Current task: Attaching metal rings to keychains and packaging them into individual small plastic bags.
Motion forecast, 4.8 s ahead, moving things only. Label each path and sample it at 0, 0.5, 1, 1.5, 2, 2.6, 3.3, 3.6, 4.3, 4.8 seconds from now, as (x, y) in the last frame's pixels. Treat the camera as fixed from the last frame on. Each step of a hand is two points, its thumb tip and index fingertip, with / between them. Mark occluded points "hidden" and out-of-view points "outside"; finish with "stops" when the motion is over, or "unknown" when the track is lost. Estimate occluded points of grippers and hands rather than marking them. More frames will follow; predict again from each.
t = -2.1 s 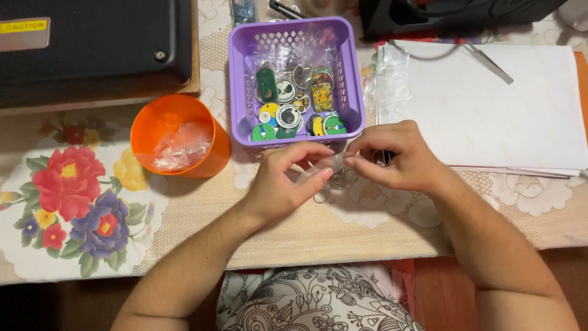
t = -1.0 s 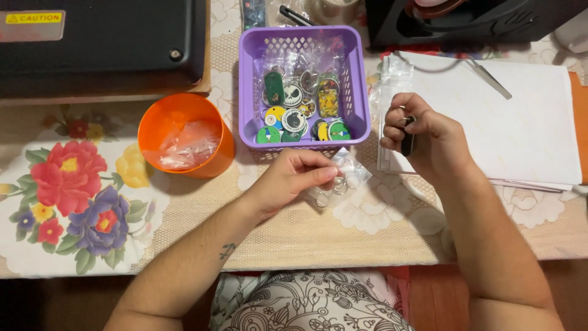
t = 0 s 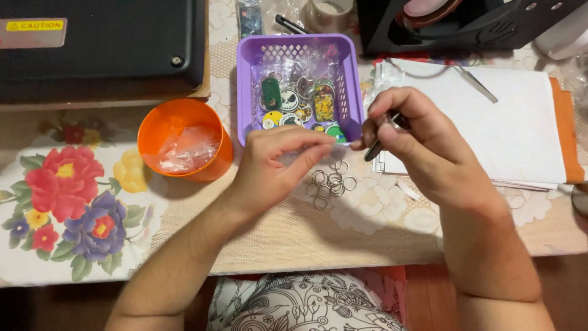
black oblong tag keychain: (380, 140) (368, 174) (357, 197) (341, 180) (330, 171) (323, 171) (321, 177) (323, 176) (314, 164) (319, 168)
small clear plastic bag: (340, 145) (329, 159) (322, 170) (320, 177) (327, 174) (319, 171) (323, 179) (324, 181) (311, 169) (322, 173)
left hand: (329, 148)/(333, 142) (319, 174)/(319, 170) (319, 188)/(320, 181) (322, 182)/(321, 175) (322, 172)/(325, 161) (320, 168)/(322, 157) (324, 171)/(325, 161) (324, 170)/(324, 158) (306, 156)/(305, 141) (316, 161)/(316, 150)
right hand: (387, 132)/(372, 118) (376, 178)/(384, 164) (366, 203)/(383, 204) (345, 183)/(361, 182) (339, 166)/(336, 154) (334, 159)/(332, 153) (324, 166)/(329, 163) (327, 161)/(332, 159) (323, 166)/(322, 153) (331, 161)/(330, 161)

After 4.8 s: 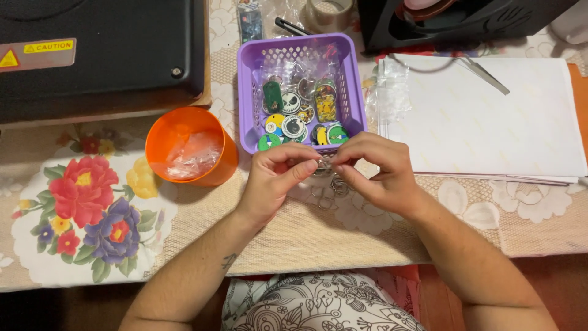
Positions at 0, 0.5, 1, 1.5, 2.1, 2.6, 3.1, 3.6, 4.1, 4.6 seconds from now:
black oblong tag keychain: (322, 169) (325, 169) (331, 115) (300, 96) (299, 100) stops
small clear plastic bag: (318, 177) (322, 170) (328, 110) (295, 86) (298, 91) stops
round black and white keychain: (293, 127) (293, 127) (293, 127) (293, 127) (289, 125) (312, 139) (314, 158) (317, 164) (319, 170) (304, 174)
metal key ring: hidden hidden hidden hidden hidden hidden hidden (354, 175) (348, 168) (335, 164)
left hand: (318, 163)/(317, 152) (313, 166)/(314, 154) (288, 145)/(294, 140) (279, 144)/(288, 140) (278, 139)/(285, 135) (309, 154)/(285, 128) (316, 163)/(312, 151) (322, 170)/(320, 152) (325, 177)/(324, 163) (320, 171)/(319, 164)
right hand: (332, 163)/(331, 163) (332, 165)/(338, 141) (348, 97)/(349, 96) (302, 64)/(305, 50) (295, 131)/(298, 117) (318, 138)/(309, 133) (365, 198)/(369, 186) (363, 190)/(363, 187) (356, 171)/(359, 174) (336, 171)/(336, 167)

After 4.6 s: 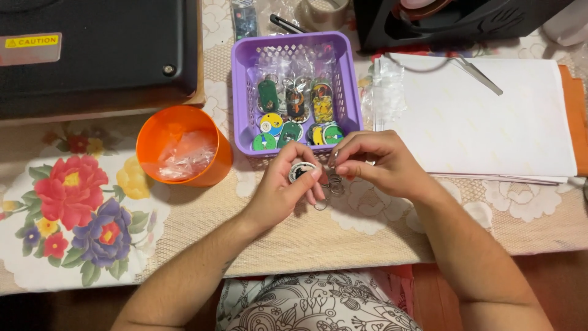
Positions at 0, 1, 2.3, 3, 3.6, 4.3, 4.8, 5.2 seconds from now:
round black and white keychain: (302, 173) (295, 176) (310, 169) (311, 172) (312, 181) (310, 188) (316, 183) (313, 164)
metal key ring: (334, 163) (322, 168) (324, 161) (325, 170) (318, 173) (316, 174) (325, 171) (327, 167)
left hand: (318, 169)/(317, 162) (329, 177)/(326, 172) (321, 171)/(323, 176) (319, 175)/(324, 173) (318, 182)/(308, 192) (314, 191)/(306, 197) (322, 187)/(315, 180) (319, 164)/(320, 163)
right hand: (335, 170)/(334, 166) (323, 164)/(318, 158) (327, 163)/(325, 148) (326, 167)/(325, 164) (321, 171)/(321, 174) (318, 176)/(320, 182) (329, 167)/(325, 169) (326, 163)/(325, 159)

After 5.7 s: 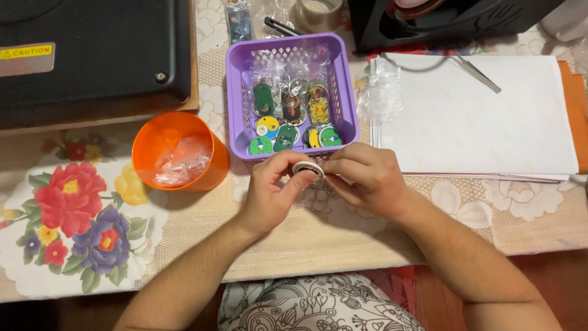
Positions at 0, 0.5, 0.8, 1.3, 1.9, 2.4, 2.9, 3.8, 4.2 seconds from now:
round black and white keychain: (308, 170) (310, 170) (314, 181) (316, 184) (383, 144) hidden hidden (364, 165) (364, 151)
small clear plastic bag: hidden hidden hidden hidden hidden (380, 90) (382, 93) (321, 172) (320, 172)
left hand: (315, 172)/(314, 167) (317, 171)/(314, 166) (323, 182)/(321, 177) (324, 186)/(324, 181) (323, 182)/(327, 171) (314, 176)/(320, 176) (312, 175)/(319, 176) (316, 176)/(318, 173) (284, 176)/(303, 172)
right hand: (323, 169)/(320, 168) (325, 168)/(325, 166) (327, 172)/(327, 174) (323, 171)/(322, 166) (385, 113)/(382, 121) (371, 104)/(393, 87) (393, 89)/(394, 76) (329, 171)/(322, 164) (342, 157)/(328, 149)

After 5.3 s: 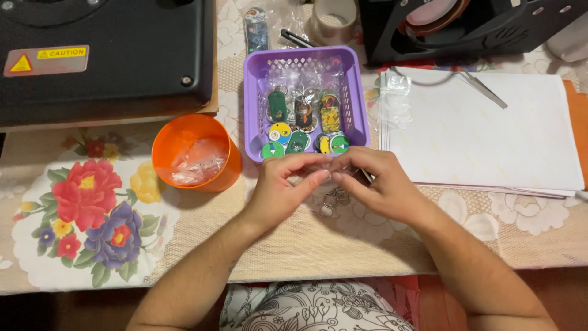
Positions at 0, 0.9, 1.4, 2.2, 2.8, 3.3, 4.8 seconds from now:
round black and white keychain: (365, 175) (355, 186) (339, 183) (330, 188) (322, 198) (322, 188) (325, 119)
metal key ring: hidden hidden hidden (336, 178) (330, 182) (326, 173) (354, 199)
small clear plastic bag: (332, 178) (332, 177) (325, 184) (328, 190) (323, 194) (322, 182) (325, 113)
left hand: (328, 174)/(331, 158) (322, 179)/(324, 174) (328, 182)/(333, 175) (338, 189)/(336, 167) (338, 190)/(334, 166) (332, 183)/(325, 158) (346, 204)/(345, 195)
right hand: (333, 174)/(326, 171) (357, 181)/(361, 184) (340, 182)/(347, 179) (335, 179)/(340, 172) (334, 185)/(336, 179) (335, 177)/(333, 160) (360, 171)/(379, 155)

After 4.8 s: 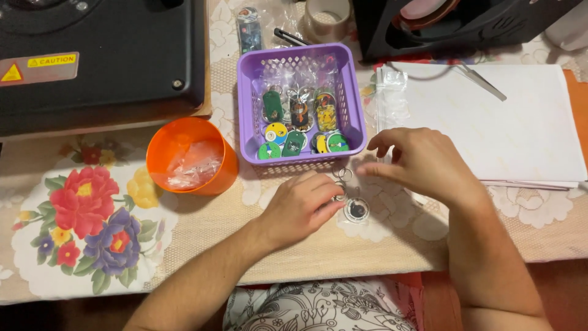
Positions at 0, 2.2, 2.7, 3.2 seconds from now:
steel mug with straw: hidden outside (559, 202) (525, 206)
left hand: (344, 203)/(343, 194) (334, 191)/(335, 177) (330, 190)/(335, 176) (328, 191)/(339, 172)

